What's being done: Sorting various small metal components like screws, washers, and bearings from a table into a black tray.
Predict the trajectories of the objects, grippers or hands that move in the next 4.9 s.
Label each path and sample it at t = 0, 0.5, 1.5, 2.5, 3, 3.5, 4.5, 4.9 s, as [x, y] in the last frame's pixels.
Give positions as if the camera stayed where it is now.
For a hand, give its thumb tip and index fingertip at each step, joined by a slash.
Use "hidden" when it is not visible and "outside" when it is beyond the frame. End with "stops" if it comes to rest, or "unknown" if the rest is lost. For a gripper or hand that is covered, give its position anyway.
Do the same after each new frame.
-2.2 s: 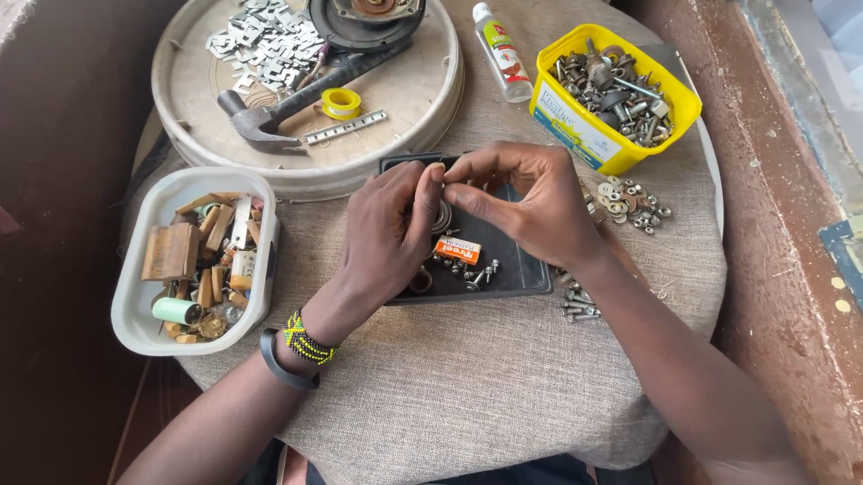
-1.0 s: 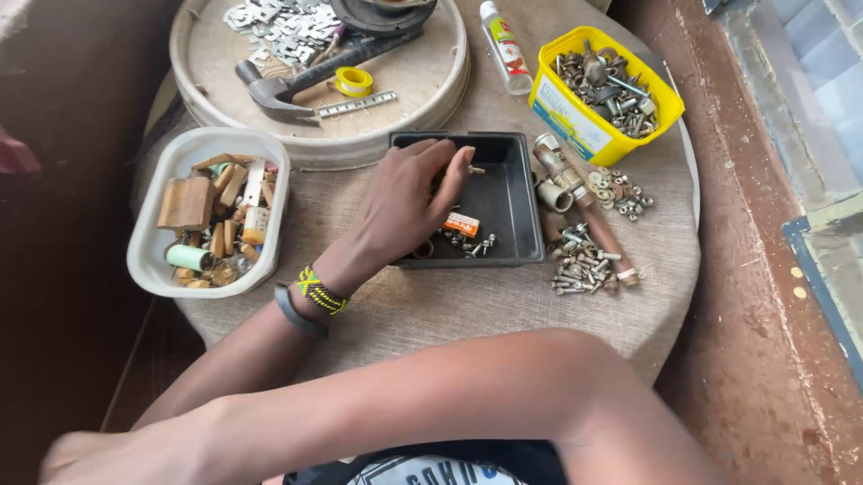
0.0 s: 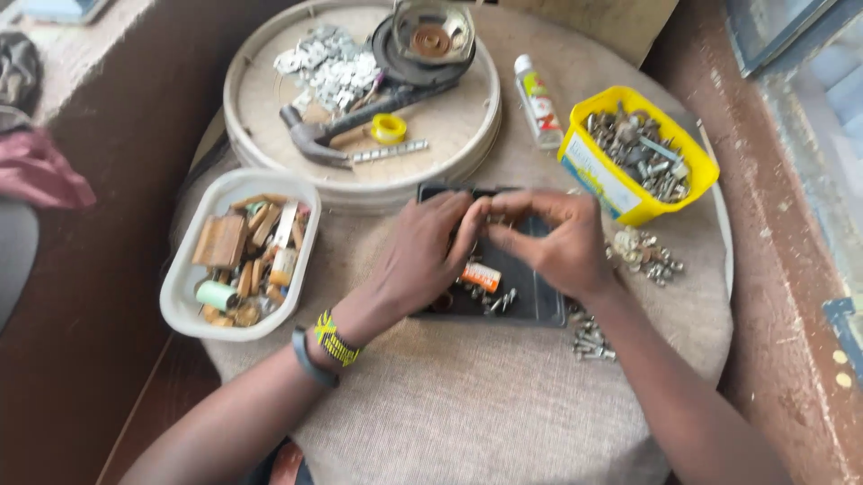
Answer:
right hand: [480, 229]/[480, 207] [490, 216]/[486, 202] [484, 228]/[485, 212] [482, 232]/[482, 215] [489, 226]/[494, 214] [482, 234]/[485, 211] [486, 232]/[495, 236] [483, 227]/[488, 220]

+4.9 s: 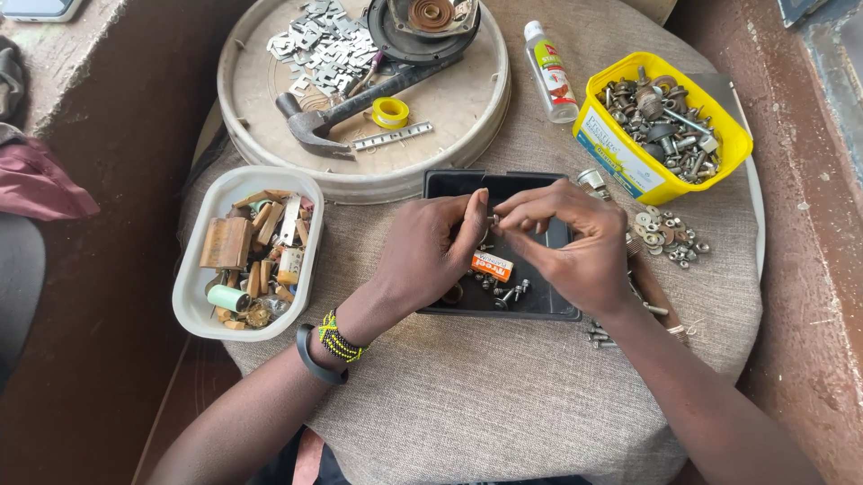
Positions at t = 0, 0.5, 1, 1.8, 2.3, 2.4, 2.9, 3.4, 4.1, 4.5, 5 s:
small metal bolt with nut: [492, 221] [489, 222] [507, 208] [499, 227] [493, 228] [496, 224] [491, 223] [494, 221] [495, 222] [490, 225] [496, 221]
left hand: [482, 192]/[475, 245] [484, 191]/[474, 246] [499, 200]/[487, 200] [497, 211]/[489, 234] [487, 200]/[477, 242] [483, 198]/[476, 241] [490, 199]/[484, 239] [493, 194]/[484, 243] [490, 195]/[483, 243] stops
right hand: [493, 226]/[498, 220] [491, 230]/[490, 224] [510, 213]/[509, 199] [496, 237]/[507, 218] [493, 232]/[494, 217] [493, 236]/[498, 199] [492, 232]/[495, 219] [491, 233]/[495, 207] [494, 229]/[494, 209] stops

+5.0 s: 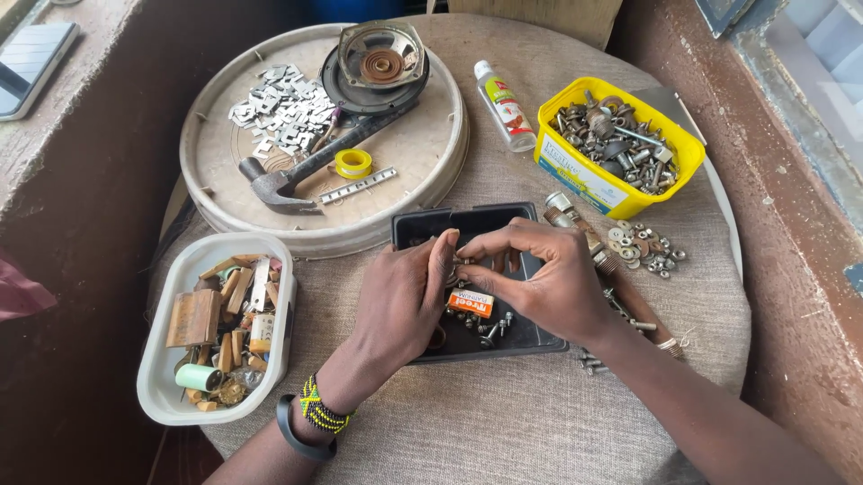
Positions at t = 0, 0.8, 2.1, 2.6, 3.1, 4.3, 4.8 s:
left hand: [450, 234]/[452, 289] [451, 233]/[453, 284] [464, 248]/[464, 252] [450, 238]/[454, 259] [446, 231]/[451, 269] stops
right hand: [460, 268]/[457, 253] [458, 278]/[456, 246] [473, 257]/[475, 238] [465, 260]/[469, 240] stops

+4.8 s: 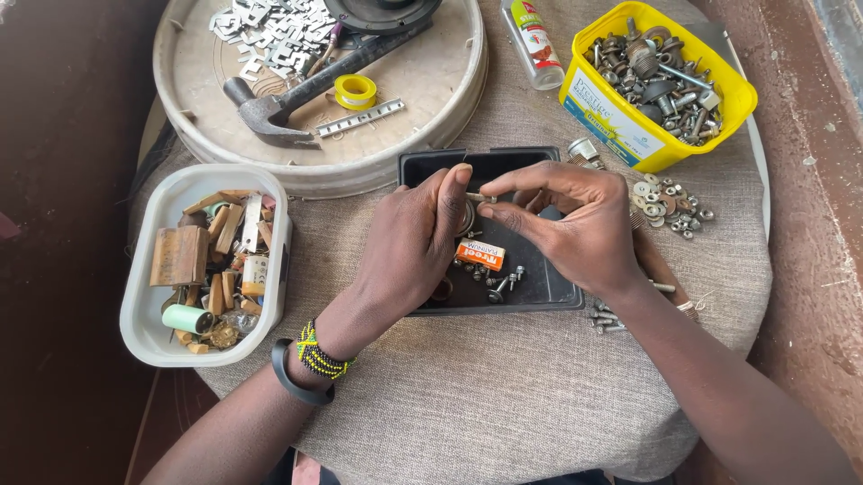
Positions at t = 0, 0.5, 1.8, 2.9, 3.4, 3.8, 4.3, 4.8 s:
small metal bolt with nut: [480, 198] [480, 195] [480, 207] [498, 219] [508, 206] [502, 213] stops
left hand: [462, 169]/[465, 221] [460, 173]/[467, 220] [467, 184]/[466, 227] [473, 194]/[474, 222] [490, 207]/[493, 212] [482, 210]/[483, 219] [488, 202]/[480, 222] [490, 205]/[489, 210]
right hand: [483, 203]/[484, 184] [567, 164]/[558, 143] [464, 240]/[474, 196] [495, 230]/[499, 206] [499, 219]/[504, 196] [491, 221]/[489, 199] [495, 222]/[498, 201] [488, 227]/[495, 202]

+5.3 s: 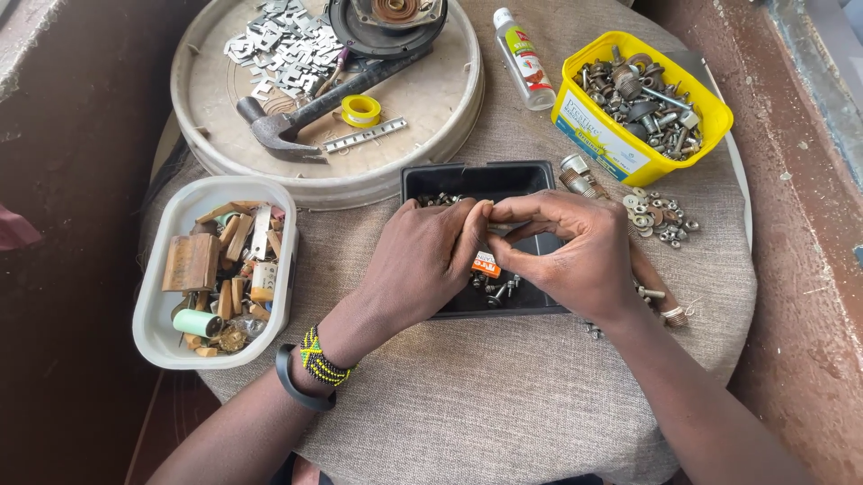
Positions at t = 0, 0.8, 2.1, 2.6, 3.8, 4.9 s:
small metal bolt with nut: [496, 226] [500, 227] [495, 207] stops
left hand: [484, 208]/[474, 241] [482, 214]/[482, 229] [493, 209]/[501, 187] [495, 212]/[500, 194] [508, 223]/[492, 174] [496, 212]/[501, 190]
right hand: [486, 236]/[490, 213] [488, 236]/[493, 214] [514, 205]/[505, 202] [514, 206]/[508, 212] [515, 192]/[499, 205] [513, 198]/[502, 198]

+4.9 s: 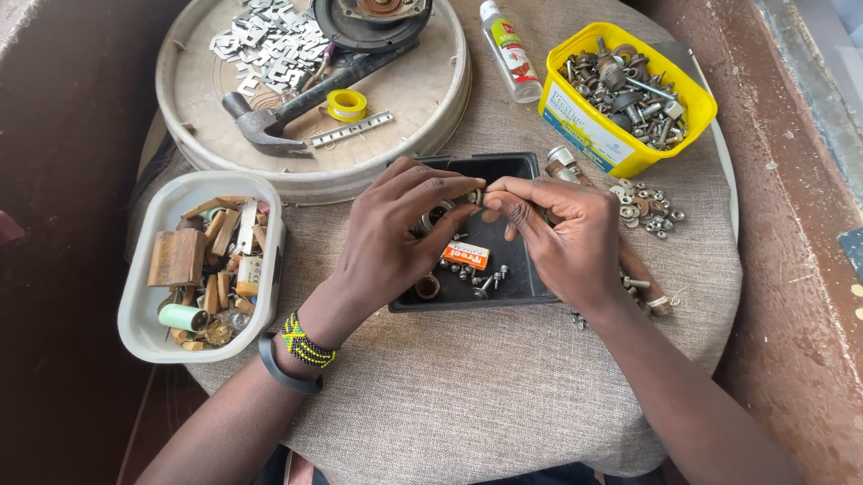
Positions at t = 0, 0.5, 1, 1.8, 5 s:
small metal bolt with nut: [477, 197] [477, 204] [484, 187] [477, 196] [676, 216]
left hand: [477, 203]/[482, 181] [479, 211]/[477, 205] [472, 201]/[488, 177] [461, 195]/[479, 189] unknown
right hand: [495, 189]/[484, 189] [498, 200]/[487, 207] [501, 186]/[490, 187] [495, 191]/[481, 195] [689, 224]/[684, 219]

